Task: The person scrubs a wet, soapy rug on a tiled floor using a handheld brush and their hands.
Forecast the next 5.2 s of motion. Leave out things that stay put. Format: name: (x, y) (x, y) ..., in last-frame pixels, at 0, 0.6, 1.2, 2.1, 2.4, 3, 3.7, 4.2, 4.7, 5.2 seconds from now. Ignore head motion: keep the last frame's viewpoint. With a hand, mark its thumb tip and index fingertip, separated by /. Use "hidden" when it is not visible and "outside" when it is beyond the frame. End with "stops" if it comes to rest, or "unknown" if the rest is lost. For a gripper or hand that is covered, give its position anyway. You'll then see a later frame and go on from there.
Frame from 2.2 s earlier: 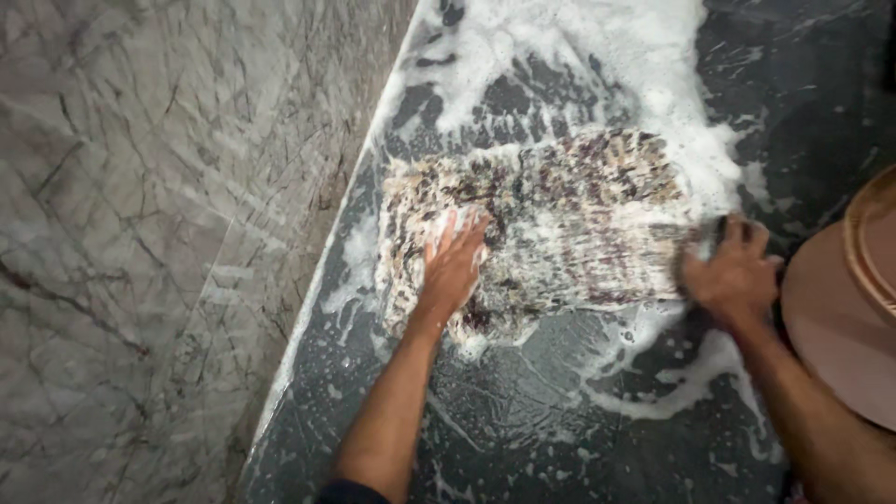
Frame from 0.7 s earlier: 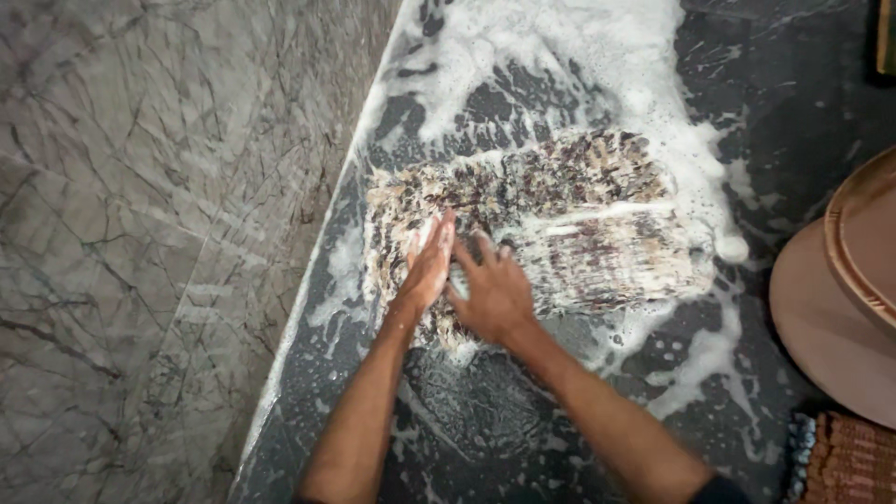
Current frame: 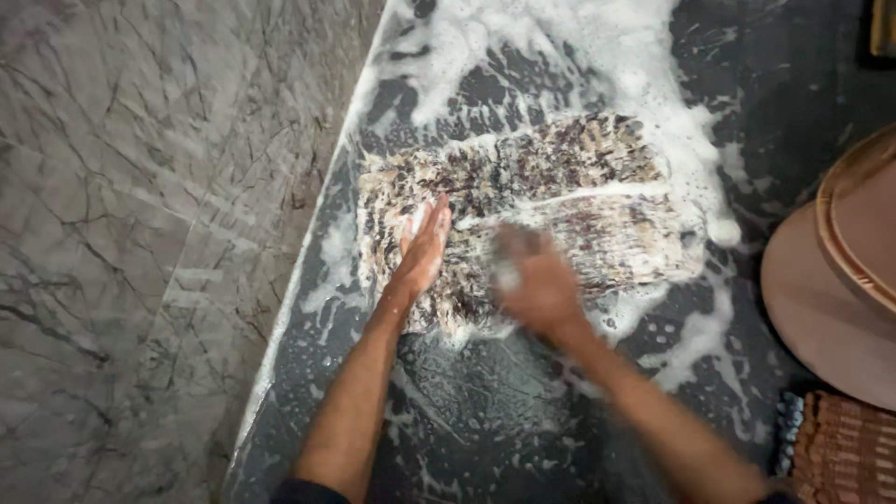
multicolored shaggy rug: (521, 224) (521, 224) (521, 224) (514, 252) (516, 266) (524, 255) stops
oval scrub brush with red bristles: (521, 266) (563, 254) (523, 255) (636, 278) (621, 269) (522, 226) (558, 208) (473, 215) (529, 199) (584, 184)
left hand: (446, 222)/(444, 201) (454, 224)/(442, 200) (486, 261)/(462, 210) (473, 300)/(458, 253) (463, 265)/(456, 238) (454, 246)/(446, 212) (455, 249)/(448, 212) (458, 252)/(450, 217) stops
right hand: (498, 278)/(515, 253) (534, 260)/(556, 219) (496, 265)/(512, 206) (614, 288)/(634, 228) (584, 277)/(618, 223) (500, 225)/(508, 189) (537, 213)/(539, 177) (469, 213)/(466, 171) (528, 183)/(536, 152) (565, 175)/(585, 141)

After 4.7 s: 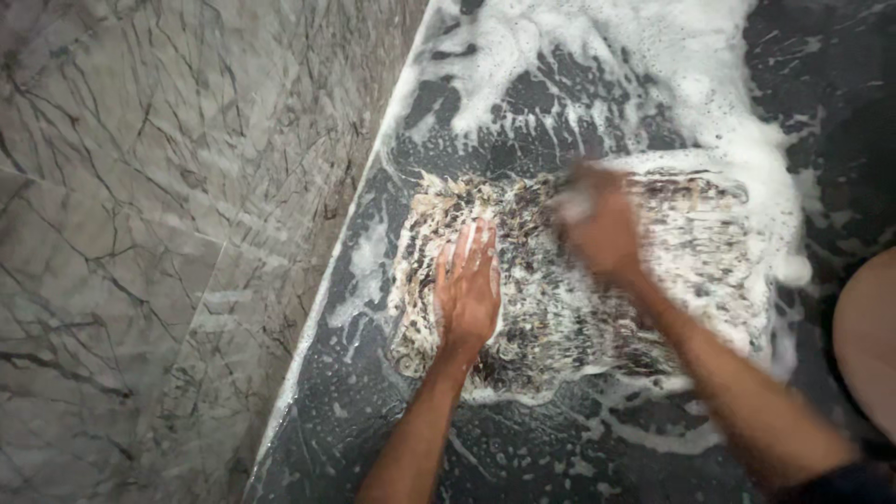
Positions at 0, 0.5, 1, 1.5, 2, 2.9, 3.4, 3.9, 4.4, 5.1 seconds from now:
multicolored shaggy rug: (574, 280) (574, 280) (574, 280) (574, 280) (574, 280) (574, 280) (588, 235) (576, 249) (562, 284) (540, 301)
oval scrub brush with red bristles: (581, 213) (644, 200) (760, 216) (727, 261) (678, 284) (735, 288) (733, 258) (724, 309) (717, 391) (649, 264)
left hand: (496, 265)/(491, 226) (498, 264)/(495, 225) (497, 263)/(493, 223) (496, 260)/(491, 223) (494, 259)/(490, 221) (518, 279)/(454, 258) (545, 198)/(496, 158) (633, 368)/(615, 295) (556, 380)/(561, 364) (473, 273)/(444, 217)
right hand: (582, 195)/(592, 160) (624, 188)/(649, 151) (705, 193)/(754, 159) (676, 234)/(710, 193) (647, 280)/(668, 233) (688, 285)/(696, 234) (687, 252)/(692, 232) (671, 289)/(686, 272) (658, 370)/(650, 367) (605, 269)/(610, 210)

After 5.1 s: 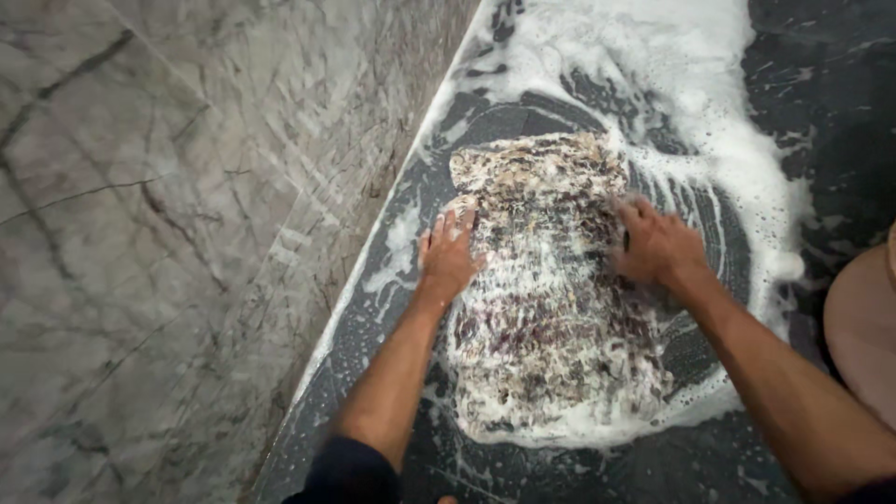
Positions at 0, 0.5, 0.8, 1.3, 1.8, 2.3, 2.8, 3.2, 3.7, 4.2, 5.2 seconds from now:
multicolored shaggy rug: (549, 280) (554, 261) (563, 259) stops
oval scrub brush with red bristles: (647, 255) (626, 252) (644, 250) (627, 235) (596, 268) (591, 268) (606, 206) (524, 252) (573, 176) (644, 166) (596, 130)
left hand: (491, 258)/(470, 207) (502, 222)/(485, 170) (530, 269)/(524, 226) (579, 337)/(589, 290) (623, 380)/(603, 329) (593, 342)/(586, 311) (584, 347)/(591, 297) (590, 356)/(593, 311) (596, 346)/(601, 295) stops
right hand: (608, 257)/(616, 208) (589, 241)/(601, 193) (597, 242)/(640, 176) (597, 232)/(612, 215) (577, 274)/(594, 234) (564, 280)/(569, 238) (596, 222)/(590, 186) (516, 251)/(512, 215) (558, 169)/(548, 164) (616, 164)/(628, 150) (553, 124)/(569, 119)

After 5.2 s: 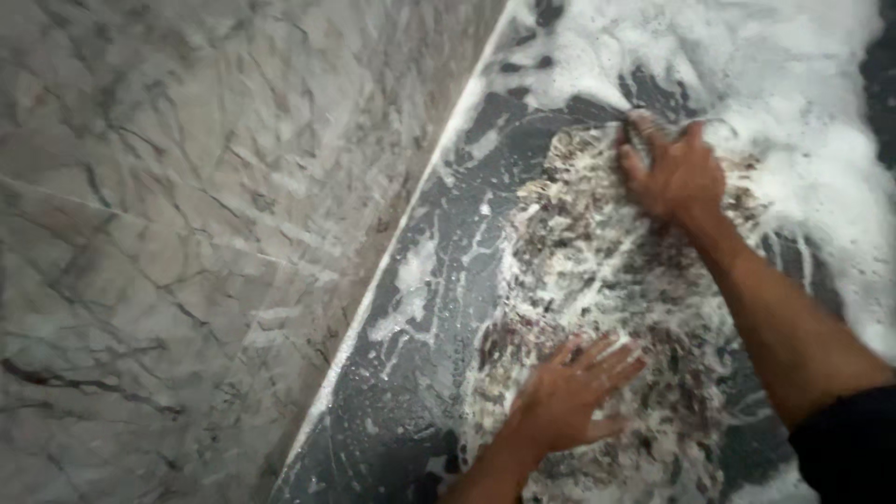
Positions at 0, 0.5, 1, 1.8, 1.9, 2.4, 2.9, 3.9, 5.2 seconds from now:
multicolored shaggy rug: (613, 305) (613, 305) (613, 305) (613, 305) (613, 305) (619, 328) (617, 304) (604, 292) (604, 292)
oval scrub brush with red bristles: (655, 161) (596, 161) (623, 195) (822, 342) (821, 353) (841, 388) stops
left hand: (630, 426)/(640, 360) (637, 428)/(648, 362) (629, 415)/(637, 351) (614, 400)/(623, 351) (612, 374)/(613, 330) (589, 223)/(576, 181) (560, 150)/(548, 128) (558, 265)/(562, 206) (595, 345)/(602, 287)
right hand: (602, 153)/(620, 143) (542, 180)/(550, 163) (587, 198)/(595, 189) (792, 370)/(822, 302) (772, 375)/(802, 321) (731, 267)/(772, 270) (739, 173)/(761, 150) (774, 346)/(798, 303) (566, 188)/(526, 159)

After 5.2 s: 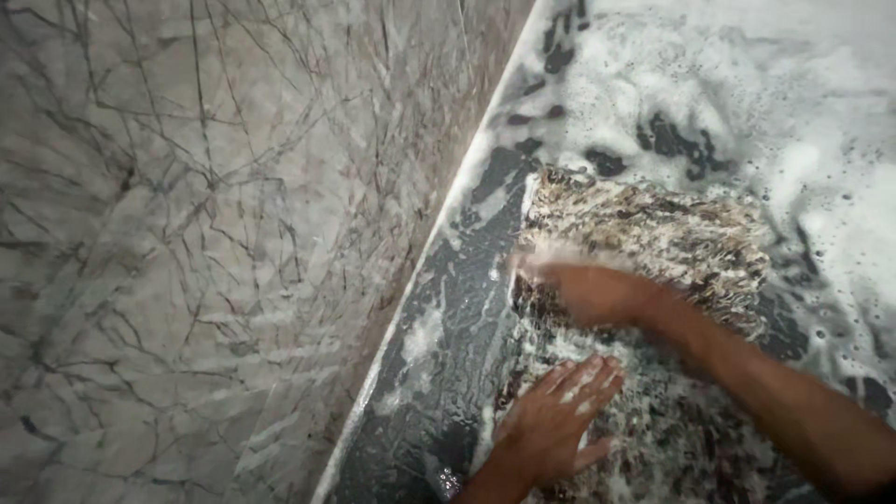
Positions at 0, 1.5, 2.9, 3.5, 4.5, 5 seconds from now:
left hand: (615, 446)/(619, 377) (614, 437)/(615, 369) (597, 434)/(584, 381) (602, 436)/(592, 379) (601, 440)/(594, 389) (605, 433)/(598, 378)
right hand: (572, 267)/(527, 234) (692, 141)/(680, 113) (563, 315)/(538, 267) (598, 308)/(579, 285) (538, 324)/(513, 304) (550, 342)/(515, 316)

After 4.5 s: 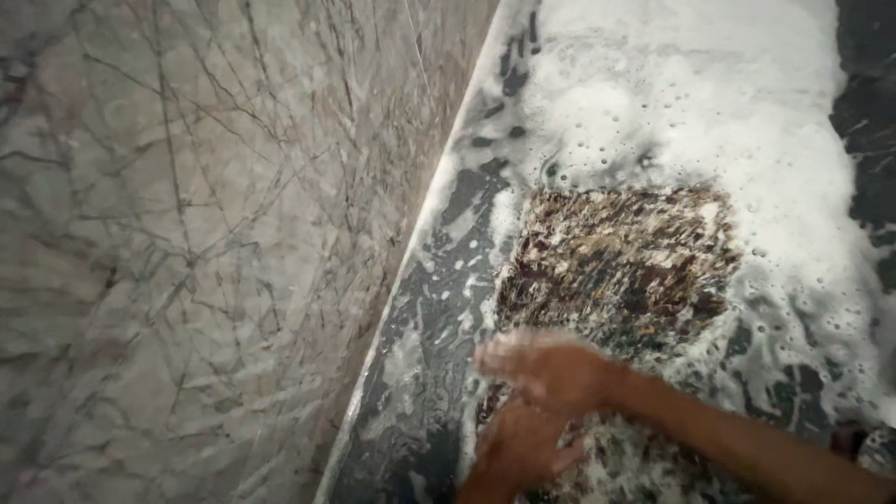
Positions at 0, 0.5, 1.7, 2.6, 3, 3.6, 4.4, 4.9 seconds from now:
multicolored shaggy rug: (613, 353) (613, 353) (613, 353) (584, 355) (569, 360) (582, 374) (573, 293) (574, 343)
left hand: (581, 451)/(573, 400) (584, 444)/(576, 390) (582, 448)/(582, 383) (584, 258)/(608, 202) (459, 223)/(455, 222) (458, 300)/(454, 247) (524, 284)/(502, 235) (478, 327)/(450, 283)
right hand: (516, 343)/(491, 323) (527, 361)/(493, 336) (669, 201)/(677, 161) (577, 364)/(585, 315) (589, 337)/(582, 293) (609, 383)/(670, 344) (623, 262)/(645, 217) (590, 327)/(613, 271)

